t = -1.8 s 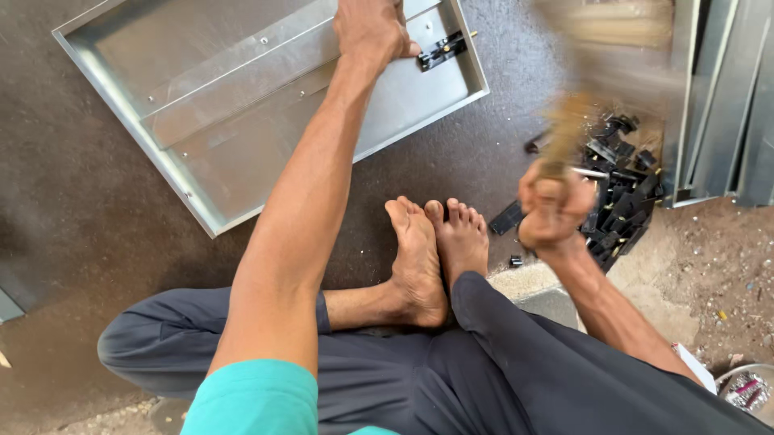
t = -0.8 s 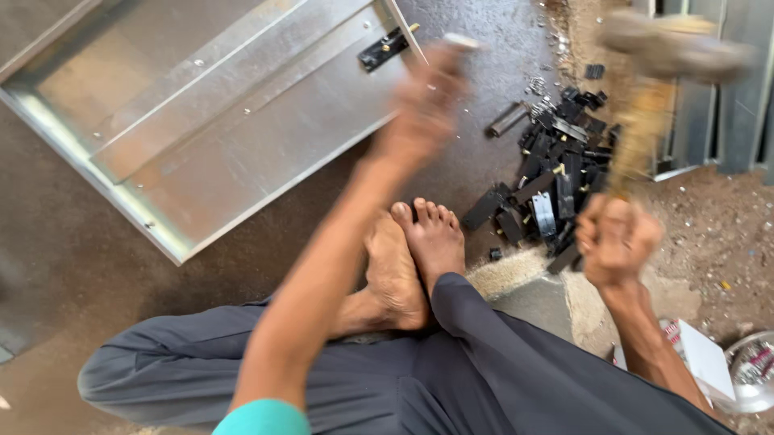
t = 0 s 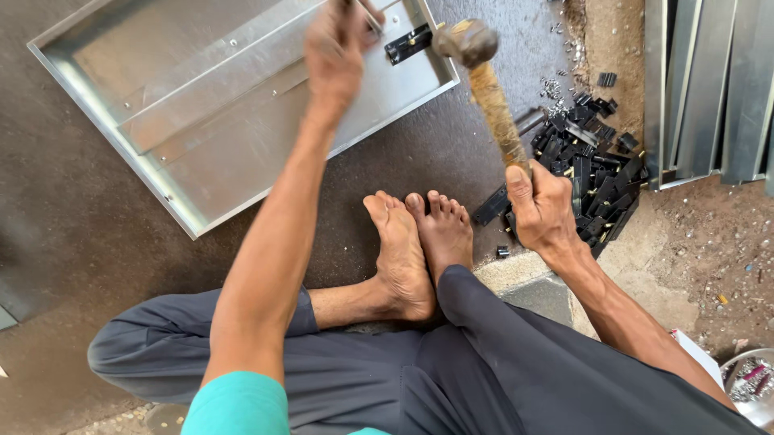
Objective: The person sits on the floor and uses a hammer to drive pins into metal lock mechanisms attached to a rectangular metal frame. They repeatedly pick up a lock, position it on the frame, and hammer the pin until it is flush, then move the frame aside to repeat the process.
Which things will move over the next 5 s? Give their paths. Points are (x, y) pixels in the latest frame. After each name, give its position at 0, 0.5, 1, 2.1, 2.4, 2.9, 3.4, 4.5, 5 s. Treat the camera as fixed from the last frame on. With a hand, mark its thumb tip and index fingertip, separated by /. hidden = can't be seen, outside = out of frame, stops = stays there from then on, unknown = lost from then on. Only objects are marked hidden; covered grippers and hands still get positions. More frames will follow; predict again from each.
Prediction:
wooden-handled hammer: (493, 106) (614, 96) (526, 103) (544, 205) (548, 213) stops
shiny silver rectangular metal frame: (242, 85) (242, 88) (245, 85) (262, 81) (244, 77) (93, 95) (256, 159) stops
thin steel punch: (366, 14) hidden hidden (458, 158) stops
left hand: (376, 25)/(379, 20) (400, 42)/(372, 16) (401, 38)/(372, 5) (410, 38)/(384, 16) (371, 141)/(351, 131) (195, 161)/(111, 96) (350, 170)/(323, 159) (491, 188)/(486, 183) (351, 151)/(360, 125)
right hand: (510, 171)/(518, 193) (539, 176)/(522, 178) (513, 154)/(511, 175) (548, 215)/(565, 196) (470, 200)/(475, 180) (417, 133)/(419, 117) (582, 140)/(599, 110) (586, 151)/(587, 131) (464, 179)/(464, 154)

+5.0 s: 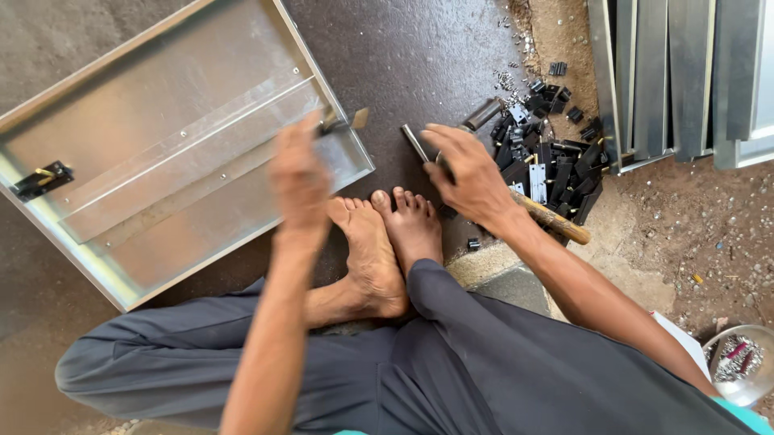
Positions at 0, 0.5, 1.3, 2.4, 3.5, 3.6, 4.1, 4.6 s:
wooden-handled hammer: (526, 208) (526, 208) (526, 208) (526, 208) (526, 208) (526, 208) (526, 208) (508, 192)
shiny silver rectangular metal frame: (175, 151) (175, 151) (166, 41) (123, 25) (132, 40) (138, 38) (150, 57) (166, 117)
black latch with brass bolt: (336, 123) (300, 175) (296, 18) (273, 4) (276, 2) outside outside (292, 21)
left hand: (320, 142)/(327, 115) (304, 174)/(303, 159) (300, 49)/(294, 38) (301, 50)/(286, 34) (307, 50)/(294, 32) (305, 47)/(291, 29) (314, 32)/(300, 24) (318, 46)/(298, 35)
right hand: (433, 166)/(431, 142) (546, 88)/(548, 84) (528, 65)/(531, 55) (535, 77)/(537, 76) (330, 45)/(349, 49) (333, 41)/(352, 48) (406, 107)/(414, 85) (518, 217)/(528, 198)

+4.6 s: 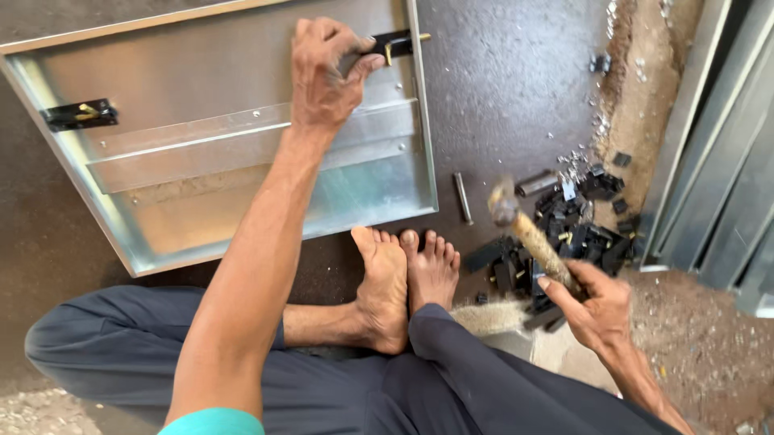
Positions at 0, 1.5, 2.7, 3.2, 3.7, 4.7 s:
wooden-handled hammer: (538, 248) (584, 135) (583, 90) (652, 158) (517, 156) (489, 82)
shiny silver rectangular metal frame: (236, 135) (257, 124) stops
black latch with brass bolt: (389, 46) (411, 38) stops
thin steel punch: (463, 198) (503, 77) outside (556, 150) hidden hidden
thick dark steel cylinder: (537, 184) (537, 184) hidden hidden outside outside
left hand: (384, 59)/(367, 43) (475, 106)/(489, 99) (404, 5)/outside (548, 161)/(544, 149) (402, 12)/outside (404, 10)/outside
right hand: (544, 275)/(556, 257) (571, 195)/(564, 223) (553, 154)/(539, 163) (615, 217)/(599, 240) (521, 204)/(518, 224) (498, 149)/(504, 175)

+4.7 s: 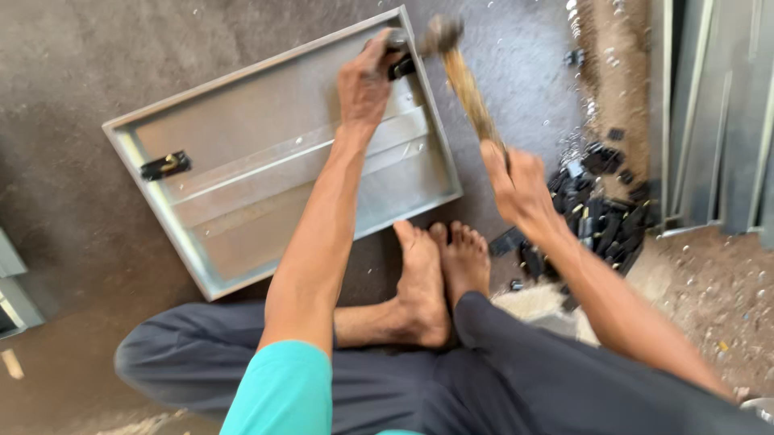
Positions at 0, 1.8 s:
wooden-handled hammer: (469, 97) (530, 283)
shiny silver rectangular metal frame: (284, 157) (150, 179)
black latch with brass bolt: (166, 166) (114, 161)
left hand: (394, 55)/(393, 35) (299, 134)/(272, 143)
right hand: (493, 157)/(503, 179) (380, 107)/(378, 95)

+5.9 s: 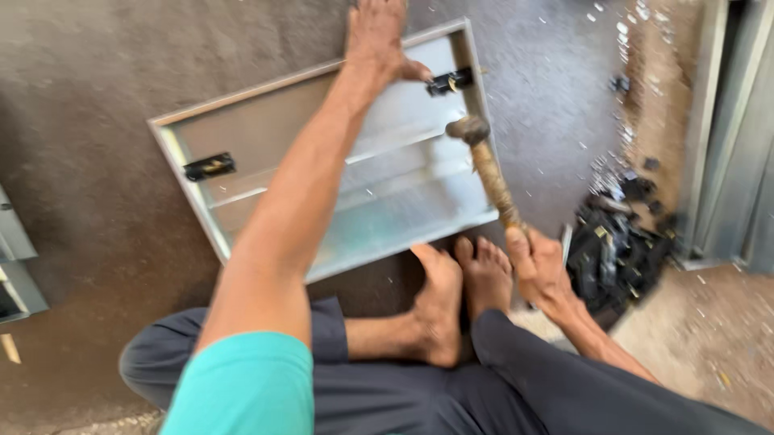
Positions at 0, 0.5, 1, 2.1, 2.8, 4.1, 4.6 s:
wooden-handled hammer: (490, 175) (524, 117) (518, 135) stops
shiny silver rectangular metal frame: (333, 157) (328, 158) (296, 188) outside hidden hidden hidden
pale blue rectangular metal frame: hidden hidden outside outside (303, 80) (322, 121) (322, 121)
black latch with brass bolt: (209, 167) (209, 167) (157, 126) hidden hidden hidden hidden
black latch with brass bolt: (450, 82) (450, 82) (327, 259) hidden hidden hidden hidden
black latch with brass bolt: hidden hidden hidden hidden hidden (502, 174) (426, 151)
left hand: (421, 70)/outside (433, 66)/(409, 57) (287, 259)/(300, 257) outside (363, 171)/(354, 152) (464, 172)/(463, 151) (393, 153)/(397, 124)
right hand: (514, 221)/(516, 232) (510, 187)/(514, 171) (408, 280)/(394, 264) outside (401, 186)/(384, 169) (598, 175)/(601, 169) (556, 146)/(556, 146)

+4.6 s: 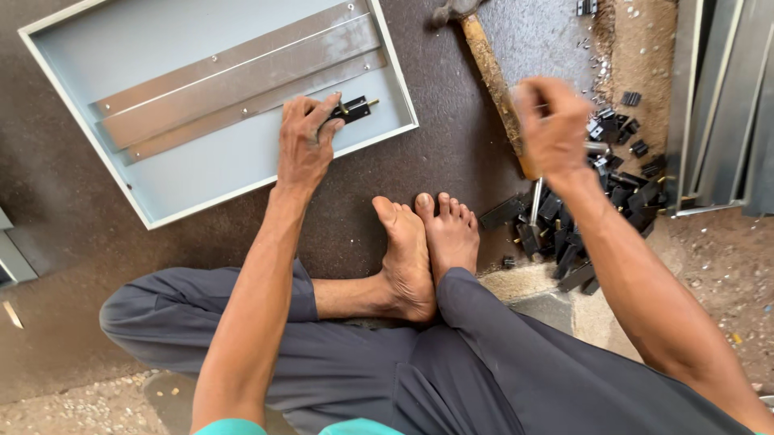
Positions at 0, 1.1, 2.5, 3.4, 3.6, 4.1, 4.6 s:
wooden-handled hammer: (490, 75) (490, 75) (453, 107) (630, 117) (614, 112) (530, 142) (701, 110)
black latch with brass bolt: (351, 110) (359, 75) (375, 80) (386, 83) stops
thin steel punch: (536, 203) hidden (380, 90) hidden hidden (384, 45) (406, 54)
left hand: (342, 121)/(336, 89) (367, 101)/(361, 86) (382, 85)/(375, 87) (510, 195)/(530, 191) (513, 198)/(524, 199) (395, 54)/(391, 43) (404, 66)/(402, 53)
right hand: (517, 89)/(519, 89) (389, 99)/(402, 95) (453, 152)/(469, 167) (622, 179)/(600, 202) (606, 169)/(591, 196) (539, 192)/(538, 218) (622, 167)/(583, 165)

